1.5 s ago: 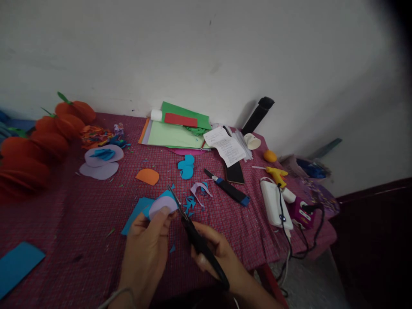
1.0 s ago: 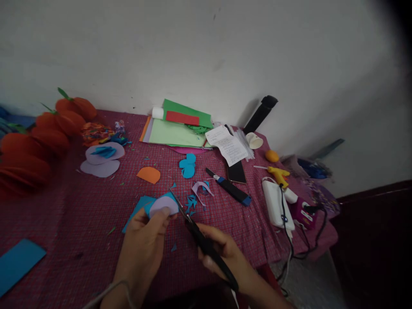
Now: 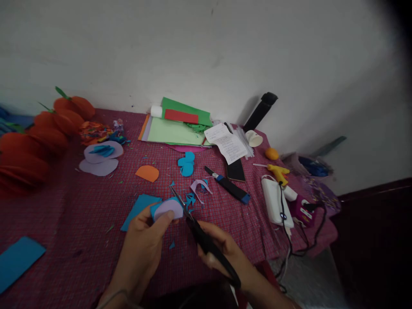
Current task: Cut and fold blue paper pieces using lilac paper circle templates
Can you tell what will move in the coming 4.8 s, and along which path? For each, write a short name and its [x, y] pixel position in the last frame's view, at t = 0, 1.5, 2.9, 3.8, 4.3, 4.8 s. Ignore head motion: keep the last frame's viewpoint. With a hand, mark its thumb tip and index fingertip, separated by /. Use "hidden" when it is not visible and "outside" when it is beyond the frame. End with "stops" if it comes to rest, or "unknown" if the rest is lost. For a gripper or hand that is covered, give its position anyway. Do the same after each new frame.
black-handled scissors: [202, 235] [217, 239] [216, 241] [207, 216] [204, 208] [204, 208]
lilac paper circle template: [169, 210] [156, 217] [166, 224] [174, 229] [185, 236] [179, 228]
small rounded blue paper pieces: [159, 205] [151, 207] [161, 212] [170, 228] [181, 235] [178, 222]
left hand: [175, 210]/[168, 215] [163, 219]/[164, 210] [171, 226]/[168, 225] [174, 227]/[186, 225] [176, 237]/[188, 234] [179, 231]/[177, 238]
right hand: [203, 261]/[192, 226] [224, 264]/[206, 230] [223, 270]/[201, 235] [215, 226]/[205, 211] [197, 245]/[189, 225] [181, 232]/[192, 231]

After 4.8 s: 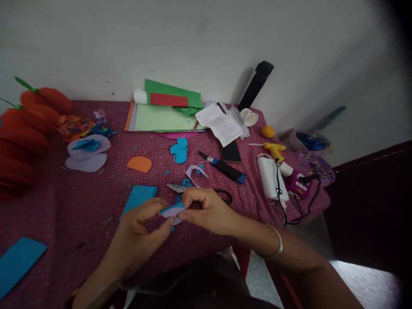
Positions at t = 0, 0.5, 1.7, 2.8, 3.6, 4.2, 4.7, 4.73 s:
black-handled scissors: [196, 193] [196, 193] [194, 220] [195, 217] [191, 217] [195, 219] [204, 213] [204, 213]
lilac paper circle template: [173, 214] [172, 208] [148, 205] [158, 202] [156, 203] [152, 206] stops
small rounded blue paper pieces: [172, 208] [173, 196] [151, 190] [161, 189] [159, 189] [154, 192] [148, 193] [149, 192]
left hand: [174, 216]/[172, 223] [173, 204]/[171, 210] [153, 196]/[148, 202] [163, 193]/[156, 204] [161, 194]/[156, 200] [160, 197]/[156, 205] [156, 199]/[154, 204] [157, 199]/[155, 204]
right hand: [175, 217]/[187, 215] [185, 210]/[187, 208] [203, 251]/[182, 210] [196, 244]/[185, 207] [197, 241]/[184, 210] [202, 242]/[186, 211] [210, 238]/[192, 206] [209, 239]/[192, 206]

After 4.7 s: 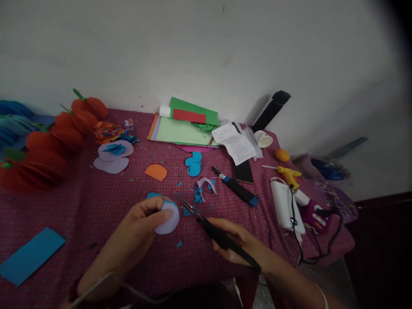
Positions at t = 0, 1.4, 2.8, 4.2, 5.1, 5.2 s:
black-handled scissors: [217, 233] [209, 234] [217, 238] [216, 237] [224, 217] [224, 217]
lilac paper circle template: [167, 217] [173, 219] [169, 226] [170, 227] [180, 193] [180, 191]
small rounded blue paper pieces: [168, 203] [175, 206] [175, 214] hidden hidden hidden
left hand: [175, 211]/[172, 215] [182, 211]/[173, 221] [181, 221]/[177, 224] [181, 222]/[179, 224] [181, 189]/[180, 195] [176, 185]/[182, 192]
right hand: [220, 263]/[203, 223] [213, 262]/[198, 225] [225, 270]/[202, 229] [221, 263]/[202, 232] [182, 194]/[186, 193] [183, 191]/[184, 192]

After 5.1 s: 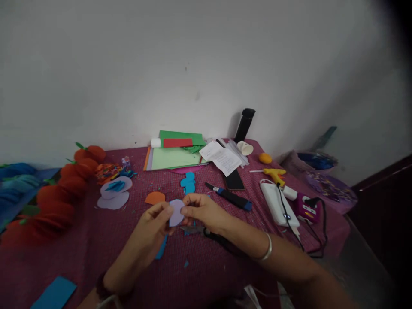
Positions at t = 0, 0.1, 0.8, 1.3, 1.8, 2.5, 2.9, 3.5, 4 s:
lilac paper circle template: [176, 212] [176, 210] [182, 212] [203, 182] [201, 190] [188, 242] [186, 248] stops
small rounded blue paper pieces: hidden hidden [169, 220] [177, 172] [184, 180] stops
stack of blue paper rectangles: [160, 247] [160, 247] [160, 247] [160, 247] [160, 247] [158, 237] [157, 237] [149, 232] [150, 225]
left hand: [176, 208]/[177, 214] [171, 205]/[179, 211] [177, 219]/[172, 224] [184, 169]/[178, 170] [157, 220]/[160, 212] [154, 246]/[165, 224] [158, 234]/[160, 229] [152, 229]/[158, 219] [148, 223]/[161, 207]
right hand: [178, 212]/[182, 212] [179, 209]/[181, 210] [183, 214]/[179, 211] [203, 181]/[204, 184] [199, 188]/[201, 190] [189, 241]/[183, 245] [186, 248]/[185, 250] stops

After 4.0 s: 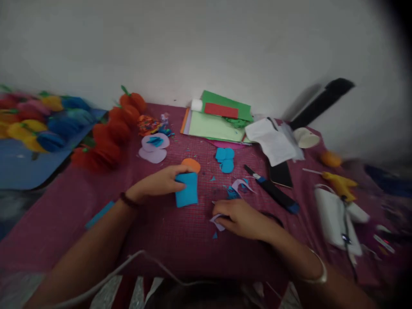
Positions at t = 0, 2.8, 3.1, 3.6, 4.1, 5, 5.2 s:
lilac paper circle template: [218, 221] hidden hidden hidden hidden [276, 211] [276, 211]
stack of blue paper rectangles: [187, 189] [191, 203] stops
long blue paper sheets: [100, 215] [112, 239] [102, 240] [107, 231] [102, 234] [108, 228] [108, 228]
bunch of blue paper scraps: [232, 192] [234, 193] [233, 196] [241, 192] [244, 179] [233, 187] [235, 186]
left hand: [185, 186]/[198, 175] [122, 225]/[119, 230] [122, 218]/[117, 223] [117, 212]/[123, 205] [112, 233]/[124, 203] [223, 178]/[226, 176] [233, 190]/[240, 182]
right hand: [218, 220]/[218, 224] [233, 200]/[228, 181] [238, 194]/[237, 198] [244, 191]/[243, 193] [245, 183]/[246, 181] [250, 181]/[244, 175] [255, 186]/[244, 180]

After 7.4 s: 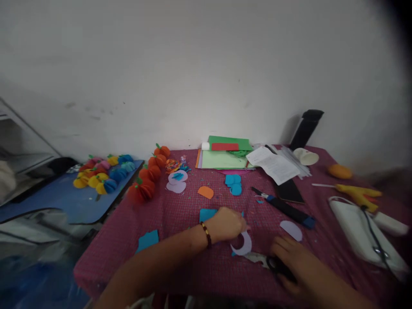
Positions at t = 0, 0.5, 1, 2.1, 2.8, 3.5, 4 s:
black-handled scissors: [274, 265] hidden hidden [258, 232] [276, 234] stops
stack of blue paper rectangles: [207, 215] [207, 215] [207, 215] [211, 223] [209, 222] [215, 211] [214, 220]
lilac crescent paper offcut: [245, 245] [194, 160] [186, 160] stops
left hand: [248, 228]/[239, 226] [191, 160]/[191, 155] [184, 157]/[179, 153] [205, 231]/[220, 209] [206, 217]/[215, 214] [212, 216]/[210, 209] [207, 221]/[208, 223]

